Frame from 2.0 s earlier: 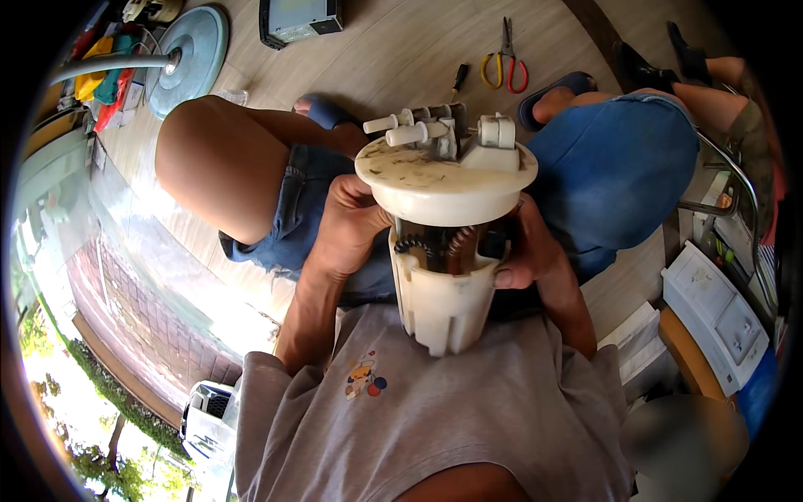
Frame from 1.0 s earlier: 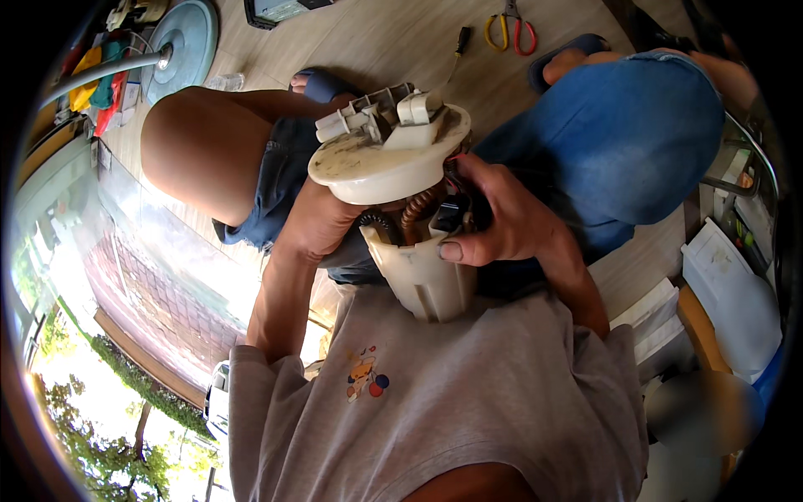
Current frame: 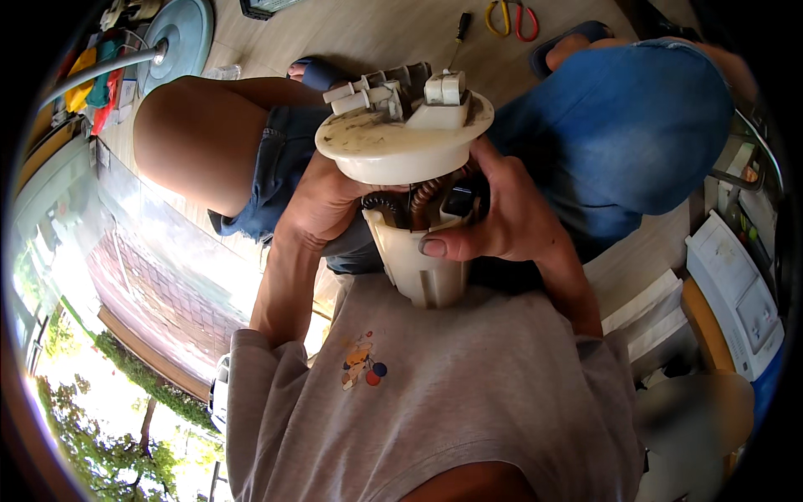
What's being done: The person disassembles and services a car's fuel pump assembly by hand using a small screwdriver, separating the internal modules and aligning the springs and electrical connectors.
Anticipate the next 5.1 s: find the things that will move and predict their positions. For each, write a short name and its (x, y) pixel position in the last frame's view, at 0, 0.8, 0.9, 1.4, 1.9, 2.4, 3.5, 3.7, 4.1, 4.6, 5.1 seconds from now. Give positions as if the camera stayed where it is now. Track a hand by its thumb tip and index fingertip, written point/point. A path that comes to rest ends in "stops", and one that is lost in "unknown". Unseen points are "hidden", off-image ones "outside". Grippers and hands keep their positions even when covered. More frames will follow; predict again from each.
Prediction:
cream plastic fuel pump assembly: (415, 202) (427, 195) (428, 196) (432, 201) (423, 189) (427, 179) hidden hidden hidden hidden hidden
left hand: (395, 180)/(395, 130) (383, 170)/(401, 156) (389, 171)/(405, 156) (391, 165)/(414, 161) (388, 151)/(419, 141) (374, 143)/(411, 132) unknown
right hand: (429, 251)/(436, 149) (445, 235)/(435, 145) (447, 231)/(435, 145) (452, 242)/(438, 142) (440, 221)/(434, 144) (448, 219)/(445, 120) unknown

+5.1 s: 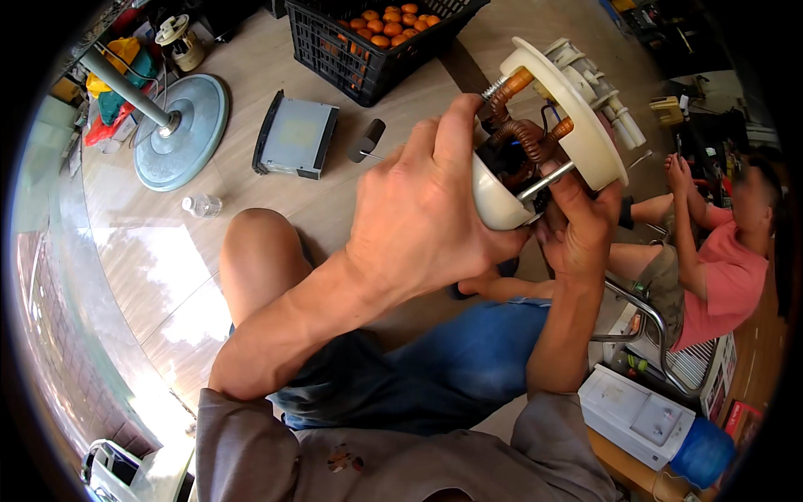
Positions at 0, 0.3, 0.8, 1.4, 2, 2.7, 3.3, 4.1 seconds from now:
cream plastic fuel pump assembly: (524, 158) (531, 154) (526, 138) (536, 148) (533, 149) (518, 125) (458, 73) (477, 97)
small green-handled screwdriver: hidden hidden hidden (622, 188) (638, 190) (611, 203) hidden hidden
left hand: (505, 220)/(472, 102) (497, 215)/(476, 98) (500, 201)/(476, 82) (509, 213)/(493, 77) (510, 214)/(490, 80) (518, 187)/(457, 69) (538, 130)/(412, 46) (452, 114)/(449, 52)
right hand: (555, 168)/(570, 109) (551, 160)/(551, 131) (559, 136)/(567, 116) (580, 175)/(587, 135) (577, 179)/(600, 121) (575, 168)/(603, 119) (540, 195)/(479, 156) (578, 196)/(520, 174)

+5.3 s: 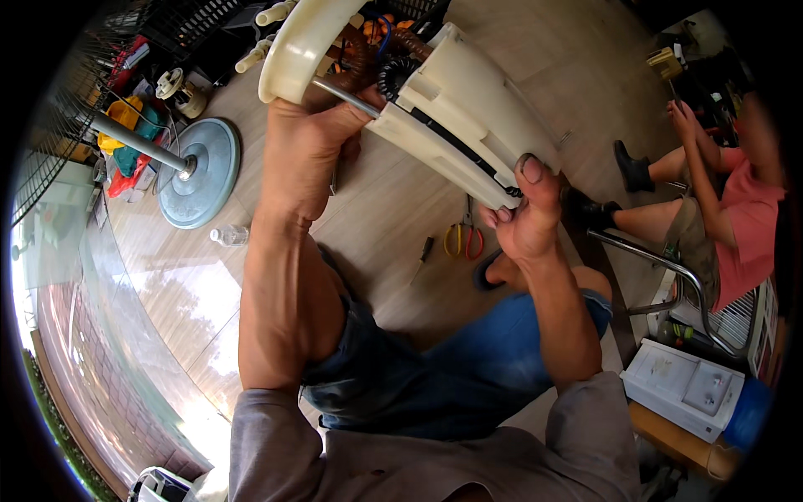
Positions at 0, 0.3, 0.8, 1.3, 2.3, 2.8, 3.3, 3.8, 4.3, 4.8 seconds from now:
cream plastic fuel pump assembly: (404, 82) (397, 89) (394, 82) (385, 80) (367, 79) (376, 84) (387, 71) (435, 59) (446, 81) (455, 84)
small green-handled screwdriver: hidden (547, 155) hidden hidden (508, 179) (499, 186) hidden hidden hidden hidden
left hand: (375, 93)/(363, 93) (368, 106)/(349, 103) (365, 82)/(366, 90) (364, 83)/(361, 102) (311, 74)/(341, 70) (329, 75)/(348, 77) (339, 76)/(349, 96) (378, 83)/(394, 70) (453, 172)/(429, 84) (472, 198)/(435, 78)
right hand: (535, 152)/(492, 151) (530, 149)/(485, 149) (536, 134)/(477, 151) (537, 131)/(474, 145) (527, 124)/(460, 139) (520, 129)/(454, 150) (509, 132)/(438, 141) (540, 126)/(441, 122) (537, 126)/(428, 146) (536, 127)/(455, 116)

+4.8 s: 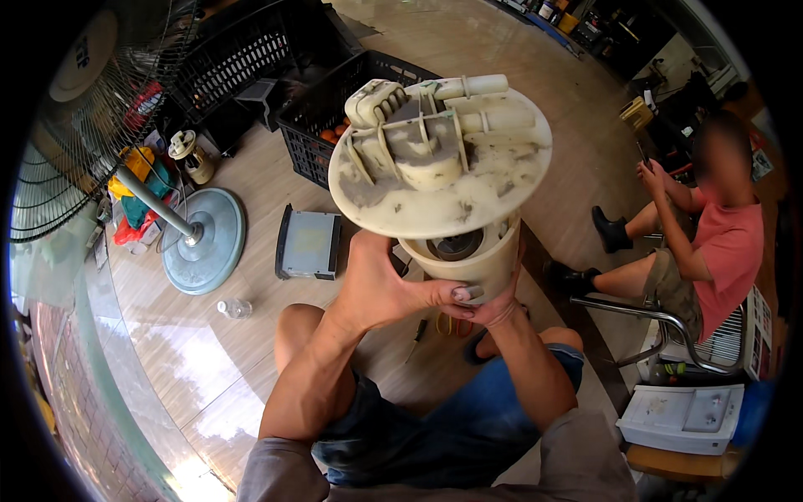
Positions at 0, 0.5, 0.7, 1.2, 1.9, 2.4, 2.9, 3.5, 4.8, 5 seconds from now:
cream plastic fuel pump assembly: (452, 201) (448, 205) (446, 205) (441, 201) (433, 178) (439, 173) (451, 169) (477, 168) (452, 202) (428, 200)
left hand: (467, 300)/(437, 200) (460, 304)/(456, 252) (460, 303)/(455, 250) (472, 282)/(448, 213) (456, 230)/(414, 187) (464, 233)/(405, 193) (445, 243)/(418, 196) (442, 249)/(418, 192) (440, 298)/(445, 177) (429, 294)/(415, 168)
right hand: (516, 226)/(450, 224) (502, 224)/(441, 219) (498, 222)/(437, 222) (500, 218)/(437, 240) (518, 216)/(456, 233) (512, 249)/(458, 239) (528, 228)/(464, 232) (542, 226)/(447, 233) (466, 247)/(422, 287) (466, 232)/(411, 266)

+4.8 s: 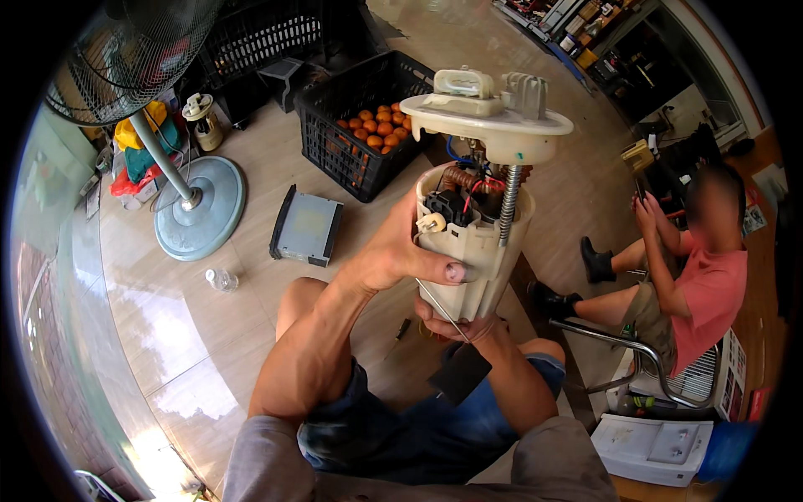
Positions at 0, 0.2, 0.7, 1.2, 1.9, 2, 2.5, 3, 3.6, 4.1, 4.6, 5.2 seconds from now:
cream plastic fuel pump assembly: (474, 201) (452, 196) (408, 232) (410, 231) (417, 218) (423, 221) (411, 227) (418, 239) (424, 247) (429, 254) (428, 258) (433, 260)
small green-handled screwdriver: hidden hidden (493, 269) (509, 248) (546, 233) (545, 236) (530, 266) (517, 261) (515, 267) (516, 256) (513, 261) (511, 254)
left hand: (464, 277)/(473, 177) (452, 275)/(447, 164) (402, 322)/(378, 209) (405, 313)/(391, 233) (417, 303)/(396, 206) (419, 303)/(395, 205) (405, 309)/(387, 210) (412, 309)/(387, 217) unknown
right hand: (474, 248)/(430, 277) (476, 233)/(420, 257) (481, 262)/(480, 247) (497, 239)/(502, 229) (550, 234)/(556, 217) (552, 238)/(556, 218) (537, 274)/(545, 241) (513, 271)/(525, 245) (505, 275)/(528, 249) (507, 258)/(525, 244) (500, 260)/(523, 248) (507, 249)/(515, 232)

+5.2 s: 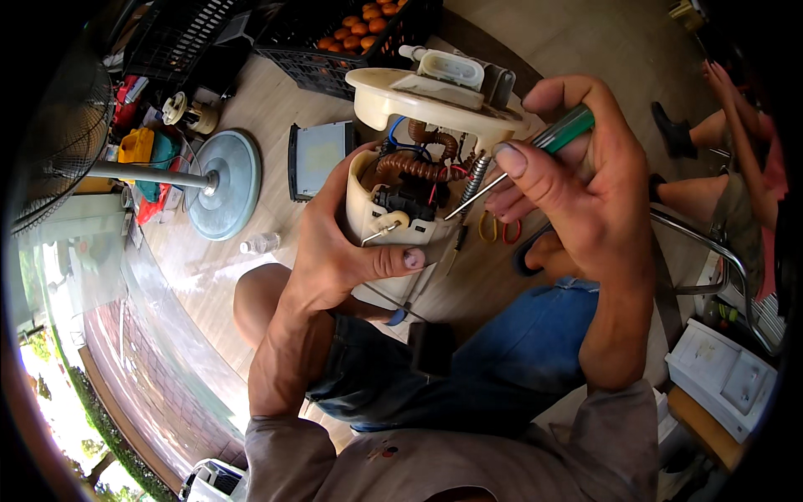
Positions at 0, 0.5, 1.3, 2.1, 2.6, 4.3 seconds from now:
cream plastic fuel pump assembly: (414, 183) (411, 185) (412, 172) (406, 156) (400, 159) (376, 192)
small green-handled screwdriver: (524, 156) (506, 146) (533, 172) (533, 189) (597, 151) (573, 155)
left hand: (434, 264)/(391, 150) (430, 263)/(398, 163) (435, 239)/(393, 156) (431, 225)/(398, 145) (425, 235)/(387, 143) (308, 304)/(385, 150)
right hand: (510, 150)/(529, 111) (493, 123)/(511, 106) (515, 164)/(554, 127) (518, 189)/(570, 163) (616, 144)/(645, 95) (592, 126)/(577, 67)

